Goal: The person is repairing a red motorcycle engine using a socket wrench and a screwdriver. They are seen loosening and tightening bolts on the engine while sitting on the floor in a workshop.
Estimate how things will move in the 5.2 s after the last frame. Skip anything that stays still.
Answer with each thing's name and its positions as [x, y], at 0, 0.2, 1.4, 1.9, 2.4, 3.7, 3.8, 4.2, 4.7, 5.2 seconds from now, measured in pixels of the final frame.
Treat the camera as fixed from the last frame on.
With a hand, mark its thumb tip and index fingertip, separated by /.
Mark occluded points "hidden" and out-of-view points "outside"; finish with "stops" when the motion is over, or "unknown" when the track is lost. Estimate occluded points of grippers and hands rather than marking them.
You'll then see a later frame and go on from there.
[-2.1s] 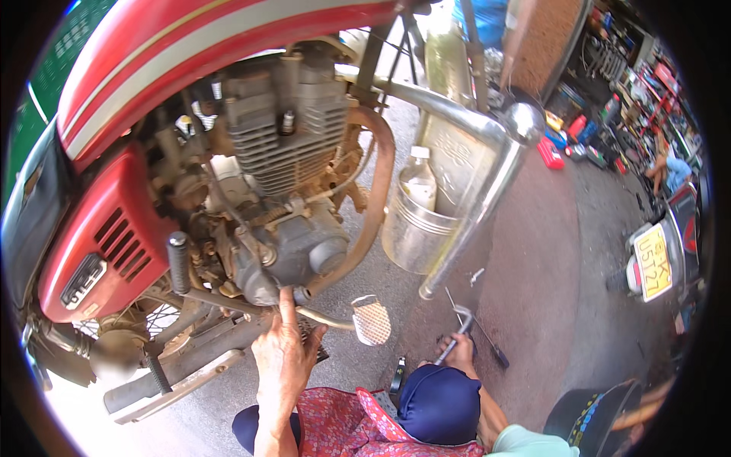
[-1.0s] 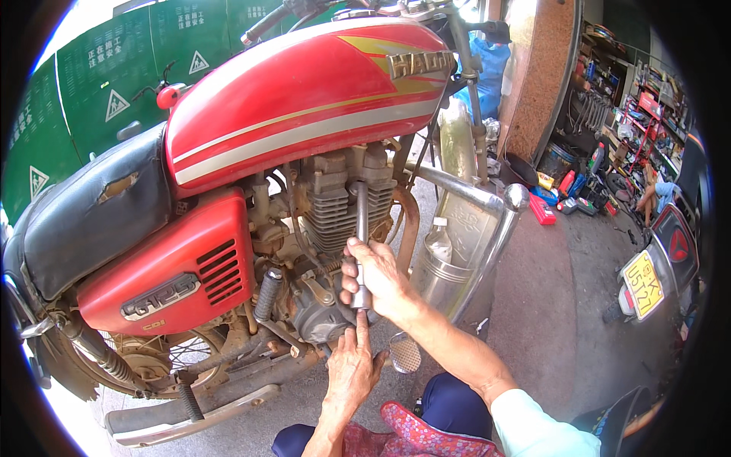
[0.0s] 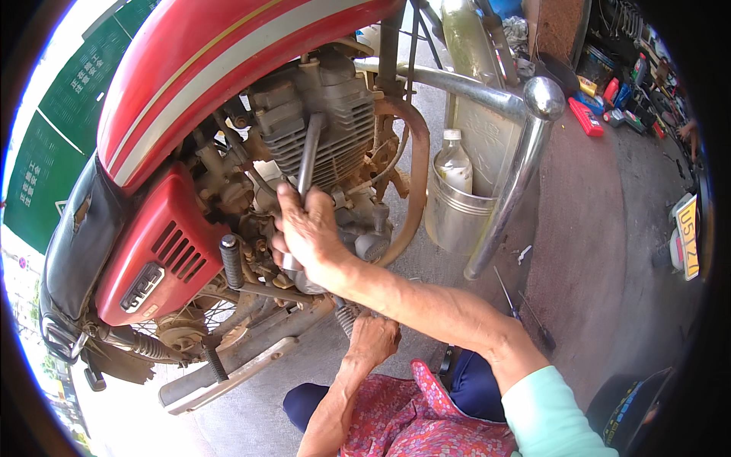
L-shaped steel socket wrench: [304, 185] [364, 163] [372, 151] [294, 182] [370, 148] [323, 185] [330, 186] [352, 174] [381, 139] [304, 186]
left hand: [394, 334]/[389, 330] [397, 333]/[389, 333] [398, 338]/[393, 332] [397, 336]/[393, 325] [395, 340]/[388, 329] [251, 235]/[237, 222] [245, 243]/[238, 235] [236, 255]/[234, 248] [223, 270]/[216, 259] [226, 275]/[218, 259]
right hand: [284, 174]/[295, 199] [360, 181]/[375, 201] [369, 162]/[393, 187] [280, 169]/[273, 206] [375, 153]/[395, 191] [314, 163]/[312, 196] [319, 169]/[317, 201] [348, 164]/[350, 206] [375, 139]/[410, 165] [298, 158]/[291, 186]

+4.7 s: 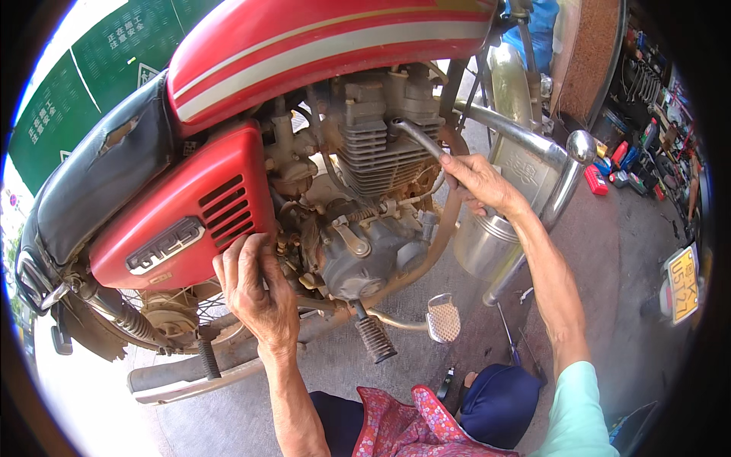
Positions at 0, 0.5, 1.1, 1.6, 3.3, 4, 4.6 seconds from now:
L-shaped steel socket wrench: [443, 159] [369, 184] [444, 159] [378, 182] [425, 169] [438, 153] [400, 190]
left hand: [266, 251]/[263, 236] [265, 258]/[263, 237] [260, 261]/[255, 241] [258, 261]/[254, 243] [275, 233]/[271, 224] [261, 259]/[262, 237] [255, 266]/[252, 244]
right hand: [443, 157]/[460, 188] [369, 157]/[357, 182] [440, 156]/[463, 186] [375, 156]/[363, 181] [417, 151]/[427, 195] [439, 153]/[459, 185] [394, 159]/[388, 187]

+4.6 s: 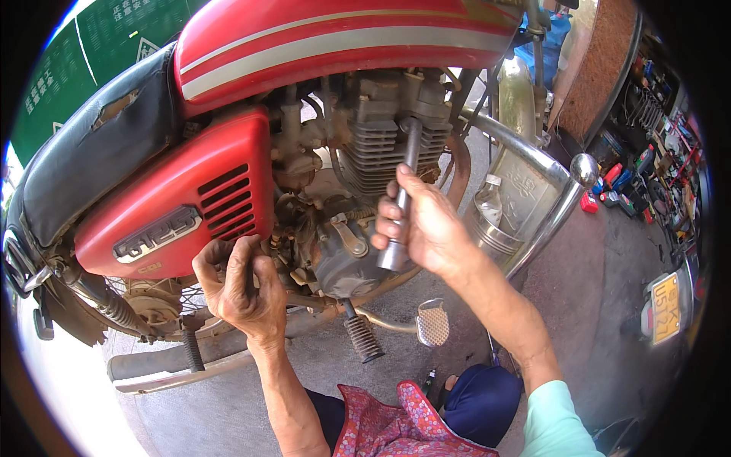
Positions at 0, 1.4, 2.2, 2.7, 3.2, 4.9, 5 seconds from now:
L-shaped steel socket wrench: [404, 192] [461, 160] [443, 175] [424, 188] [361, 169] [416, 192] [447, 159]
right hand: [401, 161]/[392, 188] [467, 161]/[466, 198] [435, 164]/[437, 198] [425, 173]/[412, 203] [373, 132]/[351, 150] [405, 158]/[398, 190] [442, 157]/[450, 182]

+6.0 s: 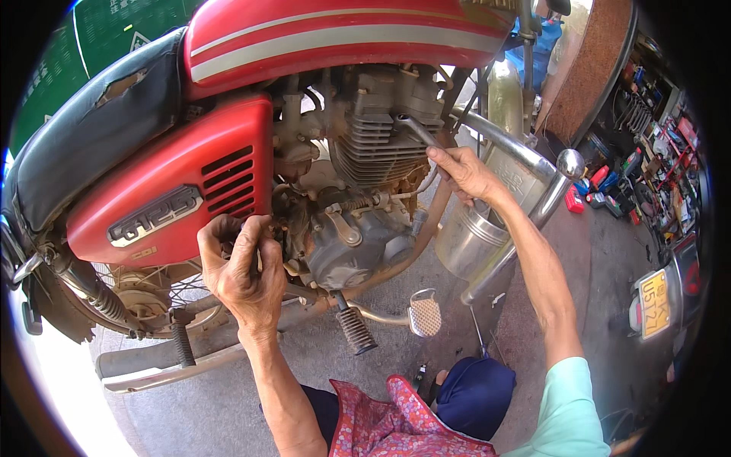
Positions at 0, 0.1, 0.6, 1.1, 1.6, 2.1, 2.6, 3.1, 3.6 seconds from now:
L-shaped steel socket wrench: [436, 150] [436, 148] [358, 160] [435, 152] [373, 171] [450, 155] [369, 170] [447, 154] [369, 168]
right hand: [432, 148]/[443, 180] [438, 143]/[450, 177] [380, 126]/[363, 146] [438, 148]/[445, 183] [386, 140]/[370, 165] [451, 147]/[446, 185] [384, 141]/[366, 164] [450, 144]/[446, 181] [381, 141]/[362, 159]

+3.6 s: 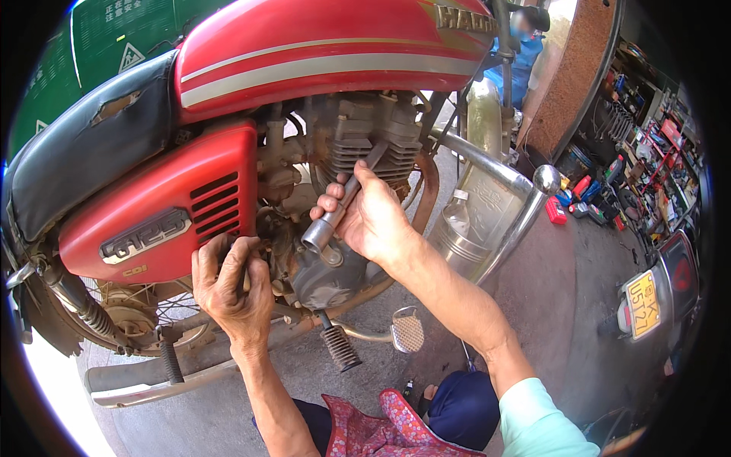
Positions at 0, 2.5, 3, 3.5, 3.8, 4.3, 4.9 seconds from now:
L-shaped steel socket wrench: [349, 191] [406, 183] [344, 197] [408, 185] [368, 201] [402, 197] [359, 195]
left hand: [249, 259]/[250, 239] [251, 236]/[248, 228] [241, 248]/[242, 235] [253, 245]/[247, 229] [256, 238]/[250, 222] [251, 249]/[254, 234] [249, 252]/[249, 239]
right hand: [361, 164]/[343, 183] [401, 181]/[414, 195] [340, 176]/[328, 201] [402, 187]/[408, 191] [364, 190]/[366, 207] [390, 195]/[395, 216] [353, 173]/[343, 197]

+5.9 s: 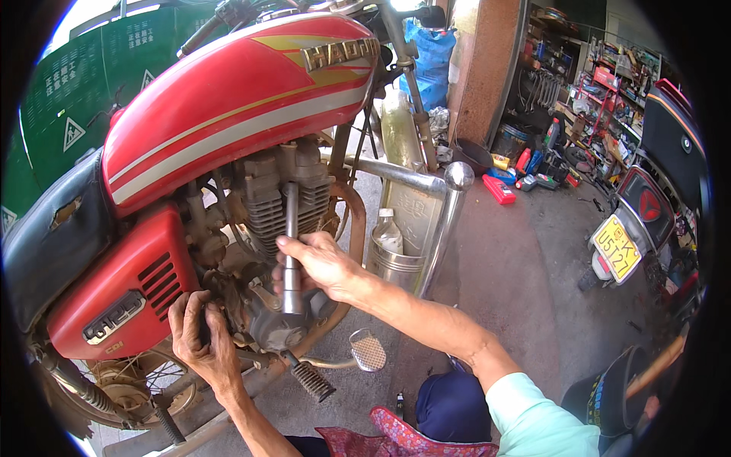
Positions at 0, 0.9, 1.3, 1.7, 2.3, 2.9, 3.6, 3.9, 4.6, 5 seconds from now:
L-shaped steel socket wrench: [291, 246] [309, 244] [318, 241] [326, 234] [338, 210] [268, 243] [426, 319] [411, 340] [398, 324] [326, 212]
left hand: [209, 308]/[205, 297] [209, 307]/[204, 296] [214, 302]/[211, 290] [213, 303]/[209, 292] [215, 303]/[211, 290] [212, 303]/[208, 290] [280, 206]/[277, 202] [273, 198]/[271, 198] [333, 231]/[324, 231] [498, 352]/[487, 333]
right hand: [281, 236]/[281, 256] [299, 241]/[303, 257] [309, 234]/[314, 254] [317, 236]/[326, 253] [338, 219]/[350, 225] [259, 235]/[257, 252] [423, 351]/[421, 363] [422, 375]/[418, 379] [410, 347]/[405, 357] [326, 239]/[328, 254]

